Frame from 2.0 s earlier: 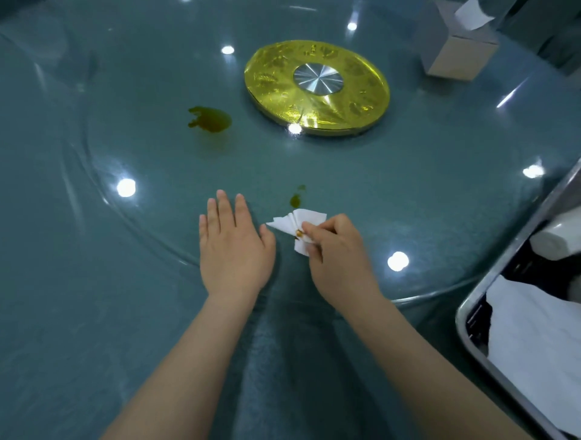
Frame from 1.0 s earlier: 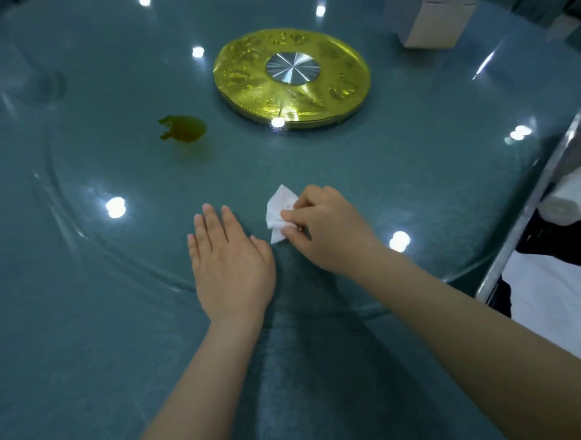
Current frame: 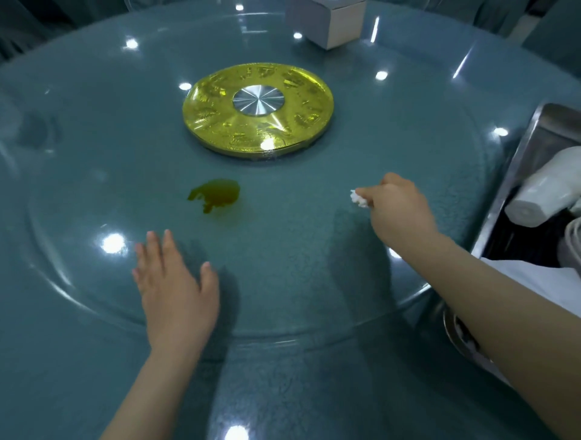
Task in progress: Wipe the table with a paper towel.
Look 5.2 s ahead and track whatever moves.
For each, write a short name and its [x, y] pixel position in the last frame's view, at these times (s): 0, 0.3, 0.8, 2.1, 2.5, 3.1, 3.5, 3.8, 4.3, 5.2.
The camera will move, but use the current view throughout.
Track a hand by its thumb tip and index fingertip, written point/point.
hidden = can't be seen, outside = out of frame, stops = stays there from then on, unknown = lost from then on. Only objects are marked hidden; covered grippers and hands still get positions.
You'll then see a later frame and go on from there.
crumpled stained paper towel: [360, 198] [308, 229] [316, 217] [353, 222] [501, 247] [527, 312] stops
glass turntable with gold center: [258, 100] [260, 100] [258, 100] [271, 86] [271, 86] [271, 86] [268, 85] [265, 85] [265, 81] [271, 77]
left hand: [201, 262]/[160, 231] [184, 243]/[159, 217] [220, 240]/[188, 218] [323, 259]/[292, 224] [314, 289]/[291, 247] [292, 333]/[270, 282] [230, 348]/[212, 296] [195, 359]/[181, 305] [188, 357]/[173, 305] [197, 339]/[185, 287]
right hand: [383, 204]/[360, 197] [330, 242]/[307, 235] [337, 221]/[326, 218] [384, 227]/[375, 216] [528, 262]/[546, 255] [463, 301]/[433, 280] [367, 302]/[346, 263] [366, 309]/[348, 271] [301, 339]/[285, 287] [336, 299]/[328, 262]

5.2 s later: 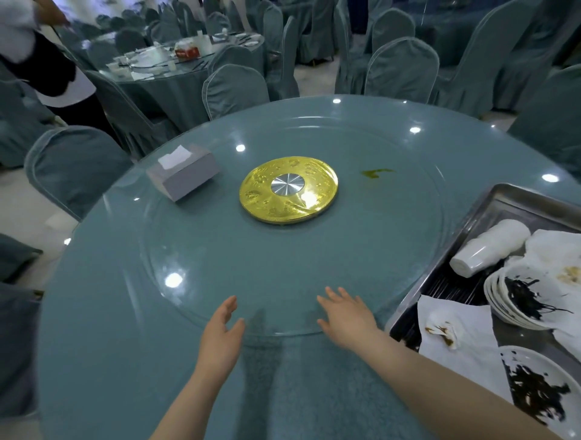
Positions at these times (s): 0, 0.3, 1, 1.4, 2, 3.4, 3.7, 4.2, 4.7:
folded white paper towel: [174, 158] [174, 158] [174, 158] [174, 158] [274, 237] [292, 292] [282, 287] [296, 269] [292, 231]
left hand: [240, 323]/[236, 297] [231, 315]/[227, 291] [194, 306]/[166, 278] [207, 305]/[198, 276] [222, 313]/[213, 289] [268, 275]/[280, 263] [264, 271]/[274, 262] [249, 285]/[258, 276] [238, 295]/[245, 288]
right hand: [320, 315]/[319, 292] [350, 298]/[358, 282] [334, 300]/[339, 287] [301, 294]/[301, 273] [299, 232]/[301, 236] [314, 257]/[319, 249] [303, 281]/[304, 268] [319, 279]/[316, 274] [319, 271]/[305, 263]

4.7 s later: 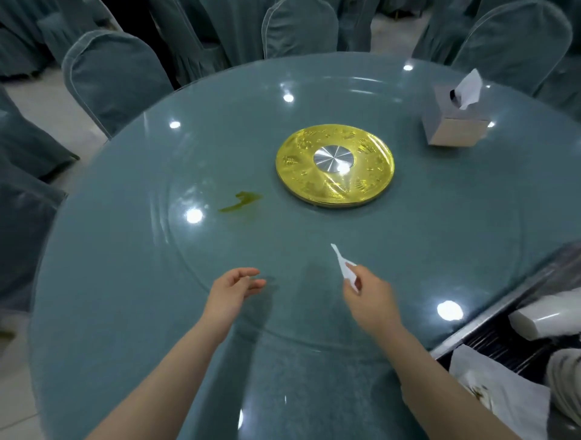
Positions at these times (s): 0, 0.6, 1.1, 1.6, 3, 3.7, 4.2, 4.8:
folded white paper towel: [346, 269] [345, 238] [308, 212] [281, 228] [343, 252] [372, 263] [401, 246] [328, 255]
left hand: [247, 279]/[257, 274] [225, 238]/[220, 220] [230, 237]/[223, 222] [235, 243]/[225, 226] [272, 258]/[273, 240] [272, 258]/[263, 237] [277, 260]/[267, 239] [285, 266]/[274, 244]
right hand: [346, 280]/[333, 268] [331, 257]/[340, 239] [296, 233]/[301, 232] [261, 244]/[272, 220] [342, 270]/[335, 253] [363, 282]/[362, 263] [391, 268]/[394, 246] [320, 274]/[322, 249]

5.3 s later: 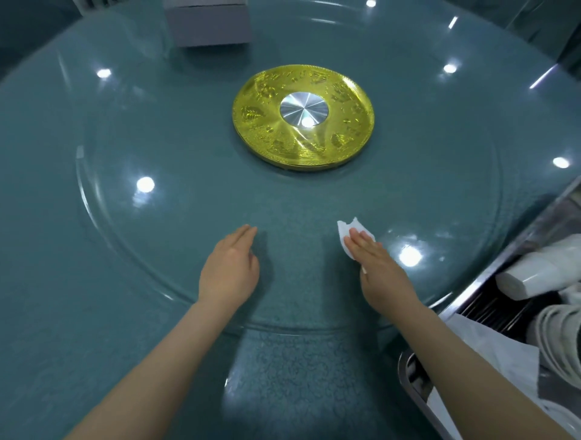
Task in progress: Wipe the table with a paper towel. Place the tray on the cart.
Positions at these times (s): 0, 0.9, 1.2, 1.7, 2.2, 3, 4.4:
folded white paper towel: [355, 237] [328, 237] [314, 287] [479, 364] [499, 389] stops
metal tray with dirty dishes: [517, 336] [517, 336] [517, 336] [517, 336] [517, 336] [517, 336] [490, 341]
left hand: [245, 251]/[249, 225] [264, 247]/[247, 220] [260, 291]/[246, 257] [349, 333]/[339, 287] [462, 353]/[455, 306] [453, 419]/[449, 380] [495, 329]/[486, 297]
right hand: [367, 262]/[347, 232] [333, 269]/[321, 230] [334, 321]/[304, 288] [477, 397]/[488, 352] outside outside outside

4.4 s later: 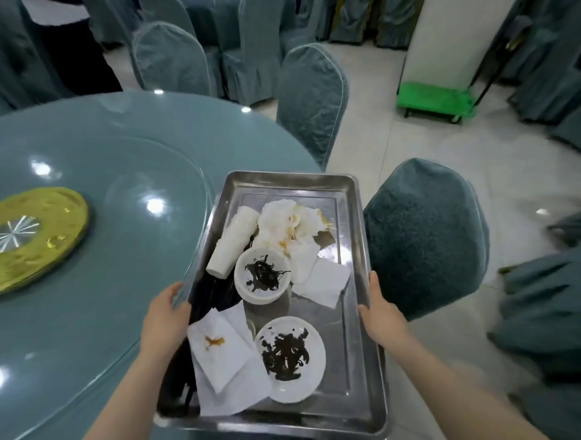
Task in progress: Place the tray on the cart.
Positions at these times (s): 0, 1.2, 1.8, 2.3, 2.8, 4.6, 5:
metal tray with dirty dishes: [277, 295] [280, 270] [180, 395] outside hidden hidden hidden
left hand: [184, 303]/[180, 285] [188, 318]/[168, 290] outside unknown
right hand: [361, 305]/[378, 270] [359, 206]/[346, 186] [238, 254]/[216, 247] outside unknown

